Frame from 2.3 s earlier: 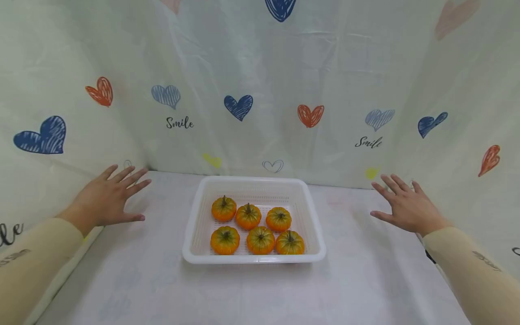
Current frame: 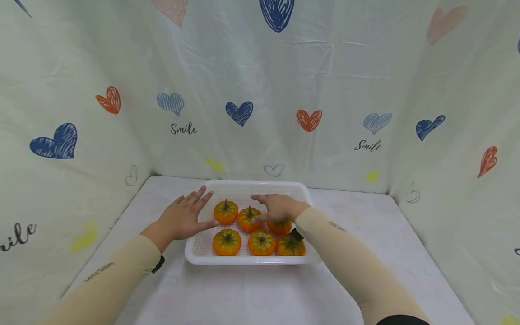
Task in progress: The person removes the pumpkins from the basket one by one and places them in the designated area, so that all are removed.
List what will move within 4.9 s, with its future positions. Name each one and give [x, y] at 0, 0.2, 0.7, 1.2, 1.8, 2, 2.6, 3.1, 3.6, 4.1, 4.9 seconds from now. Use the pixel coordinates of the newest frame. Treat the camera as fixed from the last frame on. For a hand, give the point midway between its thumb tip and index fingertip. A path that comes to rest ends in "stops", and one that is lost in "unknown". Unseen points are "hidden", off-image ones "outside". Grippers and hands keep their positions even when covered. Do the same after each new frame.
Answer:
small orange pumpkin: [249, 219] [249, 219] [248, 220] [248, 216] [267, 194] [284, 186] [329, 181] [330, 193] [323, 202] stops
right hand: [248, 211] [247, 216] [244, 221] [243, 218] [261, 194] [280, 187] [327, 180] [328, 193] [319, 202] stops

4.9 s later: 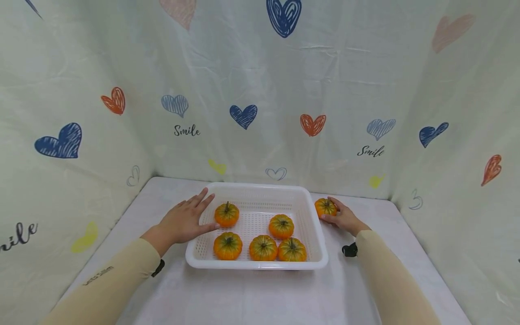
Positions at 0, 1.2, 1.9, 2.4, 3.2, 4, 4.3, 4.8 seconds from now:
right hand: [324, 208] [339, 202] [301, 176] [258, 186] [233, 220] [227, 238] [224, 245] [222, 249]

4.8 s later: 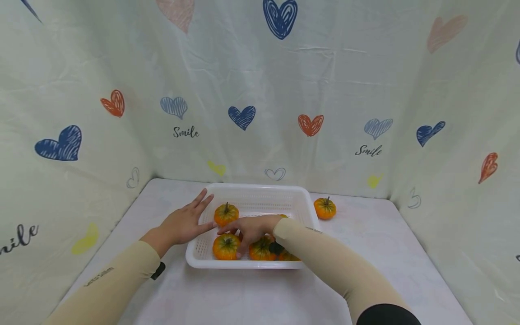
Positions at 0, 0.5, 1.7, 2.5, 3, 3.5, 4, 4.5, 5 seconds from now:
small orange pumpkin: [227, 247] [227, 246] [313, 182] [349, 191] [352, 205] [348, 208] stops
right hand: [222, 249] [223, 248] [311, 183] [348, 191] [353, 206] [351, 210] [349, 208] [350, 209] [361, 205]

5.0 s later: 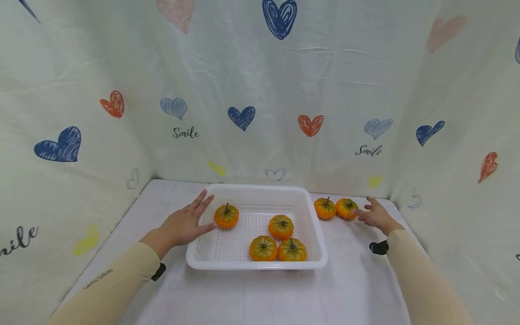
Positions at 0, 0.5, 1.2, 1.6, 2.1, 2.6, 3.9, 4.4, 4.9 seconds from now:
small orange pumpkin: [227, 216] [227, 216] [227, 216] [227, 216] [225, 218] [225, 220] [249, 201] [279, 193] [309, 188]
right hand: [361, 205] [335, 172] [249, 185] [231, 205] [223, 215] [220, 220] [242, 202] [274, 192] [306, 188]

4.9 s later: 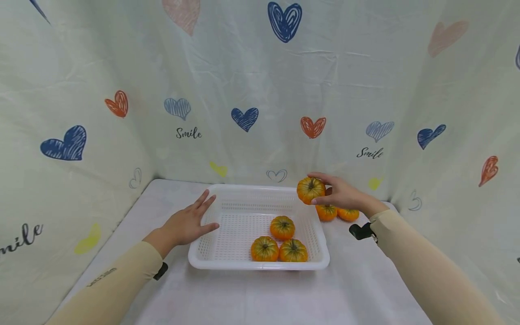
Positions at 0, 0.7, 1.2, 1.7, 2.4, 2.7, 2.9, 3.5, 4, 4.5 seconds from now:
small orange pumpkin: [311, 190] [351, 195] [371, 198] [379, 204] [373, 217] [371, 216] stops
right hand: [308, 189] [351, 193] [372, 196] [380, 203] [377, 216] unknown

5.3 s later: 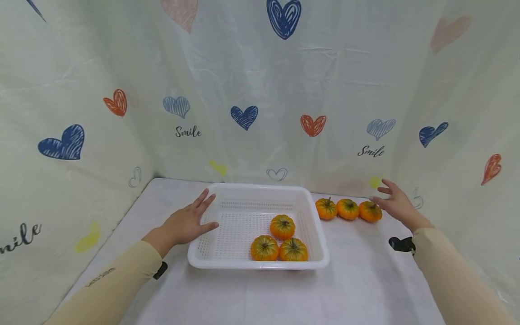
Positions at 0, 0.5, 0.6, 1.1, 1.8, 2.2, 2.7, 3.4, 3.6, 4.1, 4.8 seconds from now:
small orange pumpkin: [264, 248] [264, 248] [264, 248] [264, 248] [264, 248] [264, 248] [260, 246] [250, 240] [249, 240] [247, 241] [252, 224]
right hand: [375, 189] [311, 171] [299, 173] [265, 196] [259, 231] [260, 247] [257, 247] [248, 240] [246, 242] [244, 243] [248, 225]

